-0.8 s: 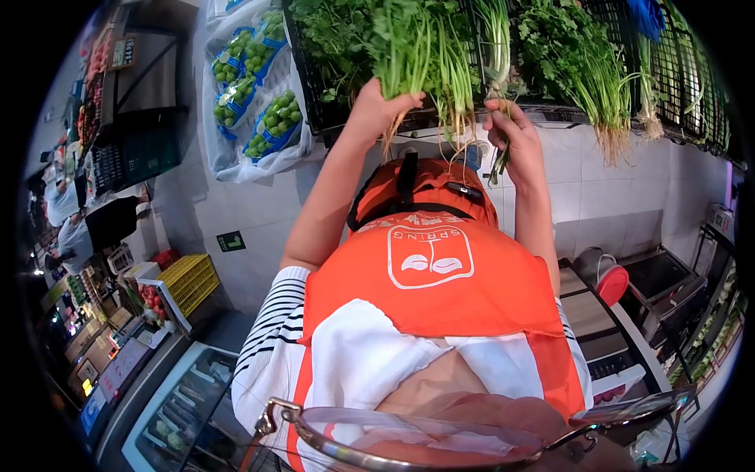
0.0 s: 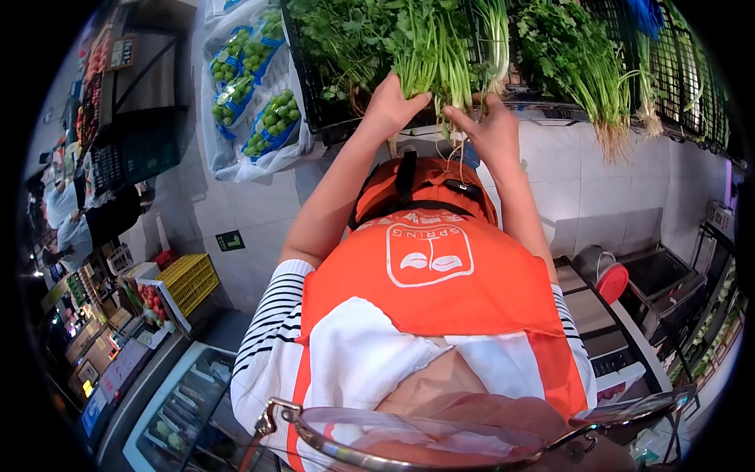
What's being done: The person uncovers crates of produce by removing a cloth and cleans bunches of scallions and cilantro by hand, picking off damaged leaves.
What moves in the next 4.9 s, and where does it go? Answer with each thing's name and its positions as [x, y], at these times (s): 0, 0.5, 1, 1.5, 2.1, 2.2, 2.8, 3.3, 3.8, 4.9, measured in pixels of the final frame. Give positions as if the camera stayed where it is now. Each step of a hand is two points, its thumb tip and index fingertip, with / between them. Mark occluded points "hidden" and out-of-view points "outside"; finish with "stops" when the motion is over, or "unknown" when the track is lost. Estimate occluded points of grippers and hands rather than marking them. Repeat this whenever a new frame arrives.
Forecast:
bunch of cilantro with roots: [422, 57] [421, 61] [424, 71] [416, 77] [422, 75] [424, 75] [424, 75] [431, 71] [437, 72] [644, 270]
wilted green leaf scraps: [492, 148] [487, 146] [483, 147] [478, 149] [464, 150] [461, 150] hidden hidden hidden [611, 325]
left hand: [428, 95]/[413, 77] [424, 96]/[424, 82] [430, 113]/[428, 99] [419, 130]/[418, 112] [418, 106]/[432, 108] [420, 99]/[439, 108] [429, 116]/[436, 109] [431, 109]/[442, 106] [461, 124]/[461, 117] [628, 303]/[646, 258]
right hand: [448, 111]/[477, 104] [476, 97]/[473, 99] [444, 116]/[448, 115] [484, 104]/[479, 104] [470, 114]/[464, 101] [466, 117]/[461, 103] [439, 124]/[440, 111] [468, 138]/[464, 128] [436, 157]/[457, 148] [631, 308]/[626, 305]

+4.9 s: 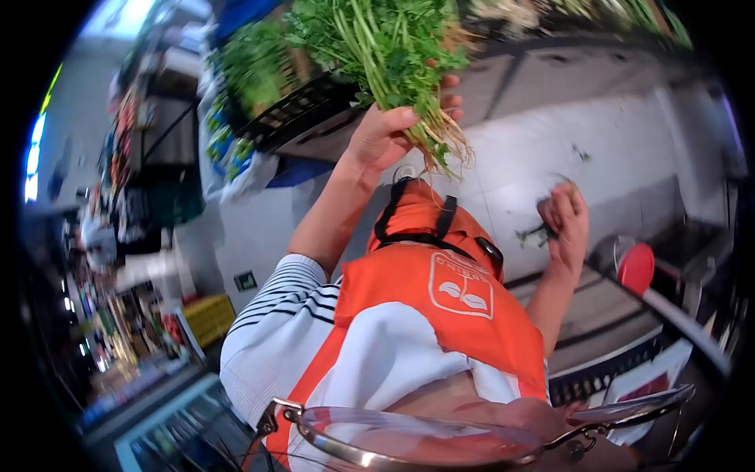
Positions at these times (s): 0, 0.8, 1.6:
bunch of cilantro with roots: [395, 65] [685, 126] hidden
wilted green leaf scraps: [540, 231] [693, 183] [737, 214]
left hand: [410, 112]/[436, 67] [681, 142]/[683, 152] [732, 164]/[730, 173]
right hand: [558, 188]/[551, 191] [692, 164]/[688, 166] unknown

